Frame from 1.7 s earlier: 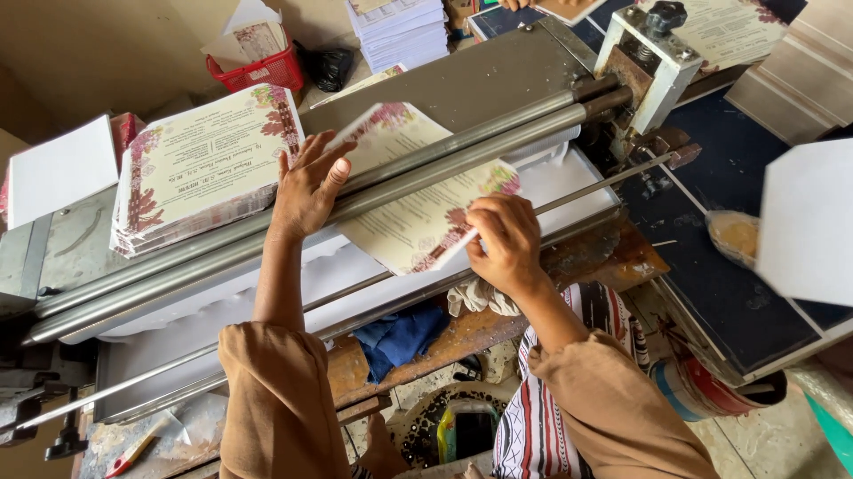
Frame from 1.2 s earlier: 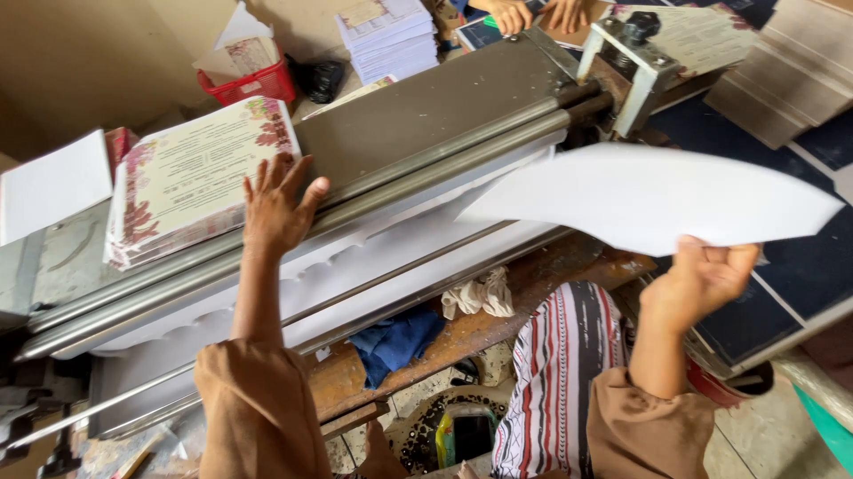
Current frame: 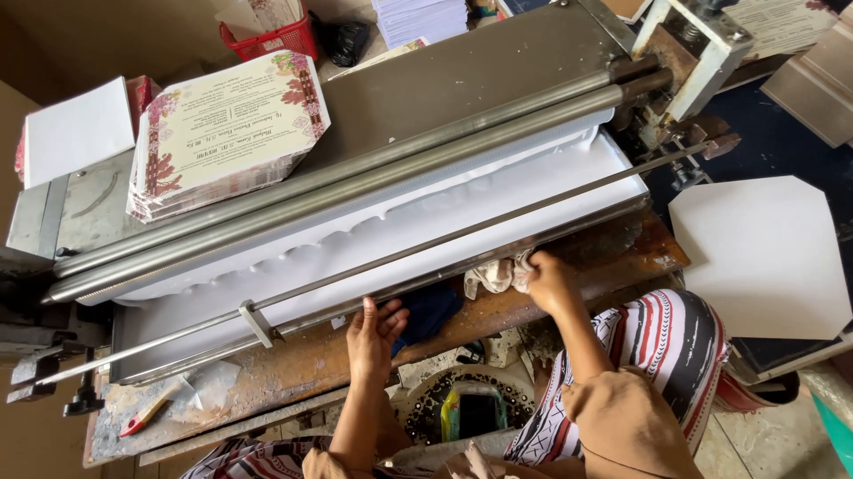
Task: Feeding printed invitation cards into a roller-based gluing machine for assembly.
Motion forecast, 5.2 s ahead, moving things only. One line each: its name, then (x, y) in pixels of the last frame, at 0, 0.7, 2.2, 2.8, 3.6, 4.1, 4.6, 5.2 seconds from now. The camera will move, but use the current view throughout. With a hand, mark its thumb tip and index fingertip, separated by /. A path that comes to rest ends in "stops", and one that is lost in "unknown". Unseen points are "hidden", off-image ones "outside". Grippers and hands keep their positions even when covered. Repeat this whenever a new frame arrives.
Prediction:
floral invitation card: (233, 124) (233, 124) (232, 123) (247, 107) (238, 108) (325, 87) stops
left hand: (366, 299)/(382, 303) (352, 296)/(355, 307) (314, 128)/(275, 149) (315, 127)/(281, 130) (293, 125)/(267, 119) (393, 117)/(353, 97) (377, 114)/(348, 99) (367, 116)/(338, 105)
right hand: (525, 278)/(524, 272) (542, 231)/(541, 238) (580, 210)/(603, 191) (580, 217)/(588, 203) (569, 218)/(571, 208) (553, 218)/(553, 210) (537, 224)/(539, 217) (530, 226)/(529, 224)

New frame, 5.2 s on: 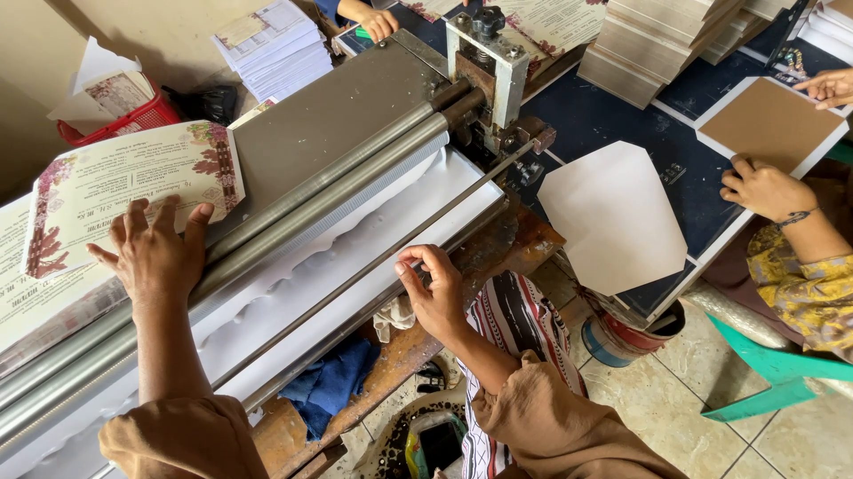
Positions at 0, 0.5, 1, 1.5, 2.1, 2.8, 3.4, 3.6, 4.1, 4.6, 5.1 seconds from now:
floral invitation card: (133, 194) (135, 194) (132, 193) (130, 195) (130, 193) (219, 165) (325, 243) (423, 207) (632, 207) stops
floral invitation card: (37, 301) (37, 301) (37, 301) (37, 301) (37, 301) (37, 301) (37, 301) (37, 301) (15, 264) (95, 216) (170, 180)
left hand: (204, 205)/(175, 199) (200, 211)/(168, 201) (206, 214)/(171, 203) (208, 214)/(177, 202) (210, 214)/(179, 202) (255, 207)/(256, 208) (209, 225)/(157, 204) (193, 229)/(122, 213) (142, 213)/(116, 223) (163, 217)/(170, 193) (257, 192)/(235, 191)
right hand: (399, 266)/(401, 262) (401, 267)/(401, 265) (400, 269)/(402, 267) (399, 271)/(401, 268) (399, 271)/(400, 269) (342, 245)/(331, 221) (413, 247)/(410, 245) (500, 211)/(519, 193) (661, 248)/(660, 260) (486, 235)/(517, 204) (418, 263)/(432, 242)

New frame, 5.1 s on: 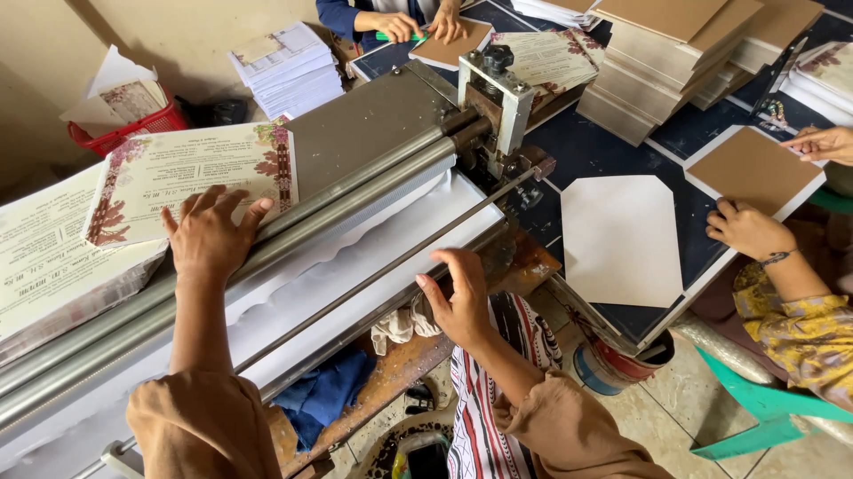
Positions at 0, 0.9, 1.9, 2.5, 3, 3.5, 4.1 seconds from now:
floral invitation card: (193, 180) (190, 185) (197, 180) (241, 168) (322, 247) (569, 134) (626, 241)
floral invitation card: (56, 253) (56, 253) (56, 253) (56, 253) (56, 253) (55, 241) (104, 215)
left hand: (268, 199)/(246, 196) (249, 215)/(223, 197) (241, 217)/(213, 202) (275, 205)/(266, 202) (232, 206)/(202, 191) (174, 211)/(152, 227) (187, 205)/(192, 191)
right hand: (418, 275)/(432, 255) (416, 343)/(419, 347) (416, 329)/(415, 345) (368, 262)/(377, 258) (404, 245)/(412, 247) (587, 231)/(604, 232) (490, 251)/(492, 248)

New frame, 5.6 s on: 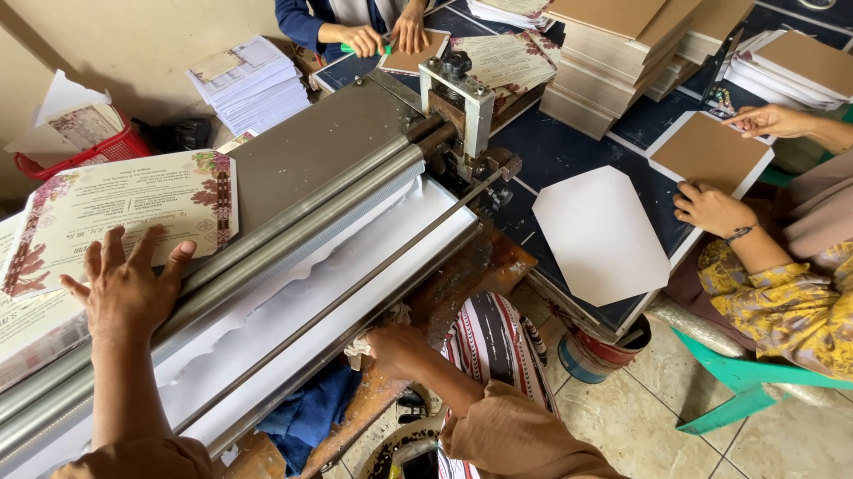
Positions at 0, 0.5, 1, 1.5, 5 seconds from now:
floral invitation card: (123, 213) (137, 211) (140, 210) (135, 208) (135, 205)
right hand: (383, 357)/(378, 359) (385, 352)/(412, 350) (396, 350)/(391, 352) (626, 350)/(629, 320) unknown

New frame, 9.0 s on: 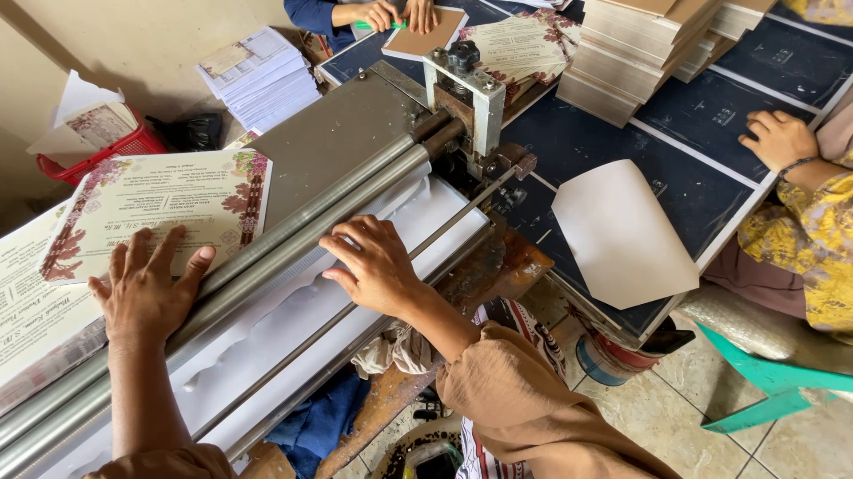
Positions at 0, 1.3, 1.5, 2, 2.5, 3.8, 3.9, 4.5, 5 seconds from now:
floral invitation card: (157, 213) (266, 265) (258, 295) (568, 109) (619, 226) (600, 221) stops
floral invitation card: (37, 309) (37, 309) (37, 309) (16, 299) (31, 283) (110, 228) (117, 223) stops
left hand: (206, 251)/(181, 227) (188, 241)/(167, 226) (171, 255)/(110, 236) (134, 258)/(117, 260) (134, 254)/(123, 255) (191, 247)/(159, 225) (191, 244)/(158, 222) (197, 240)/(168, 225) (193, 243)/(151, 221)
right hand: (325, 269)/(324, 245) (334, 277)/(319, 278) (351, 275)/(341, 277) (589, 213)/(610, 214) (662, 241)/(695, 265) (321, 264)/(327, 232) (325, 268)/(331, 233) (321, 280)/(325, 249) (321, 282)/(324, 253)

